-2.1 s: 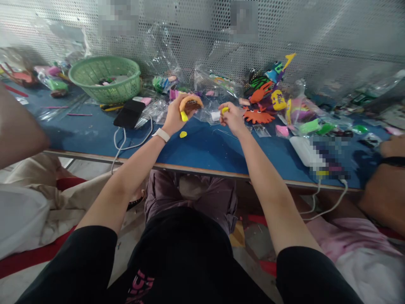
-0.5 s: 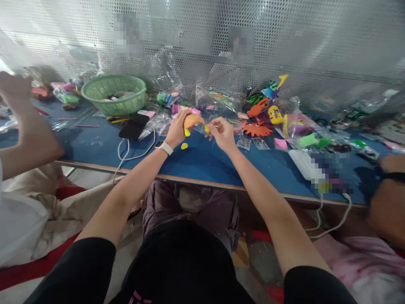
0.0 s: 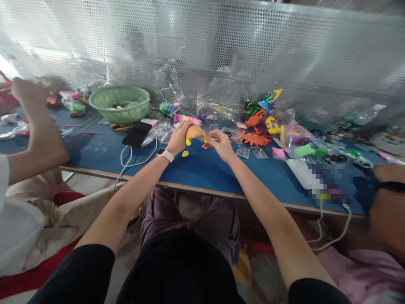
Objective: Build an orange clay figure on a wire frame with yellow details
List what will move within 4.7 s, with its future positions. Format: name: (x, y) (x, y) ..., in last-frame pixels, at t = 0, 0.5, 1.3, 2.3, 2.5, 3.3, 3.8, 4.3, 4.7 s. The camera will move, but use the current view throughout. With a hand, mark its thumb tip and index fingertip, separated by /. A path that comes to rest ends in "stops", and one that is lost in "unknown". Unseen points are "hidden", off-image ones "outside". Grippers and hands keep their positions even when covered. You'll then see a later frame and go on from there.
right hand: (205, 137)/(208, 137) (203, 137)/(205, 137) (201, 139)/(202, 143) (204, 138)/(207, 136) (203, 138)/(208, 136) (204, 137)/(206, 145) (209, 132)/(205, 141) (206, 129)/(205, 138) (204, 140)/(204, 132)

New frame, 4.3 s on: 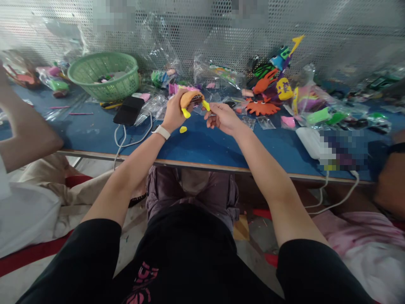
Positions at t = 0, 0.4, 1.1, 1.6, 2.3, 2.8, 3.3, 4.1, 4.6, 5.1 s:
orange clay figure on wire frame: (191, 99) (191, 98) (184, 92) (176, 89) stops
yellow clay piece: (206, 106) (205, 104) (200, 95) (191, 84) (185, 81) (188, 83) stops
yellow clay lump: (183, 129) (183, 129) (183, 129) (189, 128) (196, 127) (196, 131) (197, 129) (198, 129) (198, 130) (199, 133)
left hand: (196, 106)/(191, 96) (196, 105)/(190, 96) (192, 98)/(184, 92) (183, 92)/(174, 86) (177, 89)/(174, 89) (180, 91)/(174, 88) stops
right hand: (204, 97)/(204, 110) (202, 110)/(203, 102) (189, 127)/(185, 125) (192, 120)/(189, 124) (192, 129)/(192, 125) (203, 132)/(194, 135) (203, 133)/(199, 135) (206, 133)/(203, 134) (204, 125)/(203, 125) (203, 132)/(203, 131)

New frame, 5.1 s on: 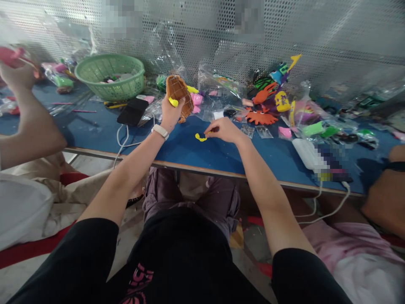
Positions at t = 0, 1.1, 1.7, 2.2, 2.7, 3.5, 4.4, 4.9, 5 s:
orange clay figure on wire frame: (179, 95) (179, 95) (179, 94) (178, 95) (179, 95) (189, 100) stops
yellow clay piece: (192, 89) (192, 89) (191, 88) (190, 88) (191, 88) (204, 102) (207, 101) stops
left hand: (186, 97)/(179, 93) (186, 96)/(179, 93) (185, 96)/(180, 94) (185, 95)/(180, 94) (185, 96)/(180, 93) (195, 106)/(191, 95) (197, 105)/(193, 96) stops
right hand: (205, 137)/(204, 136) (210, 127)/(206, 127) (209, 123)/(209, 119) (202, 129)/(204, 122) (205, 124)/(207, 116) (212, 112)/(213, 109) (219, 104)/(213, 104) (211, 109)/(211, 107) (211, 108)/(212, 107)

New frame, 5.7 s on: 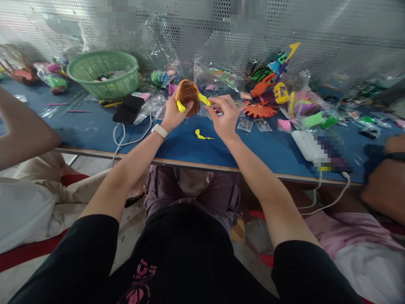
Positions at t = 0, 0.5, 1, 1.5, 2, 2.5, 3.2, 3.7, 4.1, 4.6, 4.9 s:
orange clay figure on wire frame: (188, 96) (189, 97) (189, 97) (187, 96) (187, 96) (188, 96) (188, 96) (199, 109) (203, 111) (203, 115) (202, 114)
yellow clay piece: (204, 100) (204, 99) (205, 99) (203, 100) (203, 100) (204, 101) (204, 102) (208, 117) hidden hidden hidden
left hand: (195, 104)/(190, 92) (193, 103)/(190, 90) (193, 104)/(190, 92) (193, 103)/(191, 92) (193, 103)/(191, 92) (192, 103)/(189, 90) (192, 103)/(190, 91) (199, 113)/(198, 101) (198, 108)/(200, 103) (196, 122)/(205, 105) (193, 124)/(205, 103)
right hand: (204, 104)/(205, 102) (210, 103)/(203, 97) (208, 103)/(205, 99) (209, 102)/(204, 100) (211, 101)/(207, 97) (207, 101)/(201, 101) (206, 105)/(197, 100) (201, 124)/(203, 108) stops

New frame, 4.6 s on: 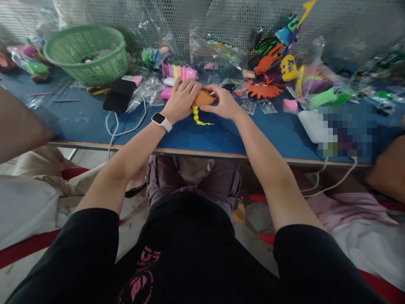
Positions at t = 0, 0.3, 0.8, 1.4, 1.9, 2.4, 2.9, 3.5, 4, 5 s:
orange clay figure on wire frame: (202, 98) (201, 97) (202, 91) (195, 92) (194, 100) (195, 101) (198, 97) (198, 98) (198, 100) (198, 108)
yellow clay lump: (199, 122) (199, 122) (199, 122) (209, 115) (167, 88) hidden hidden hidden hidden hidden
left hand: (195, 106)/(204, 86) (191, 109)/(204, 84) (196, 109)/(202, 109) (198, 116)/(199, 117) (170, 70)/(168, 79) (175, 93)/(175, 93) (186, 106)/(186, 89) (186, 108)/(186, 91) (187, 110)/(187, 92) (181, 113)/(189, 93)
right hand: (199, 111)/(198, 91) (200, 109)/(200, 91) (203, 98)/(203, 89) (202, 97)/(201, 89) (201, 113)/(200, 92) (203, 113)/(200, 93) (204, 104)/(201, 89) (200, 103)/(202, 97) (200, 108)/(207, 103) (207, 114)/(202, 108)

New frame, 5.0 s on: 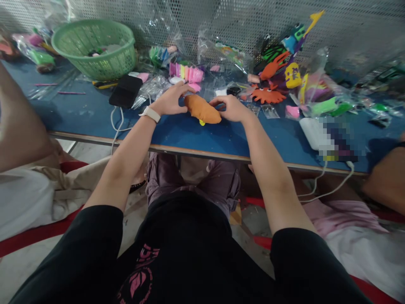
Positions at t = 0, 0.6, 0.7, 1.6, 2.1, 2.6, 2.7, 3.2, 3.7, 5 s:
orange clay figure on wire frame: (202, 109) (202, 109) (202, 110) (197, 115) (195, 110) (194, 99) (193, 99) (195, 97) (194, 95) (200, 86)
yellow clay piece: hidden hidden hidden (211, 121) (209, 106) (213, 87) (212, 86) (215, 81) (212, 85) (220, 83)
left hand: (185, 112)/(195, 93) (184, 112)/(194, 95) (184, 113)/(195, 96) (185, 114)/(196, 98) (199, 113)/(198, 96) (200, 114)/(202, 85) (199, 114)/(202, 85) (198, 116)/(200, 84) (198, 112)/(198, 83) (198, 120)/(206, 107)
right hand: (211, 115)/(207, 108) (211, 118)/(210, 113) (211, 120)/(211, 114) (211, 126)/(211, 120) (210, 105)/(208, 101) (215, 92)/(209, 86) (217, 90)/(209, 84) (216, 84)/(213, 80) (211, 91)/(208, 83) (212, 82)/(210, 73)

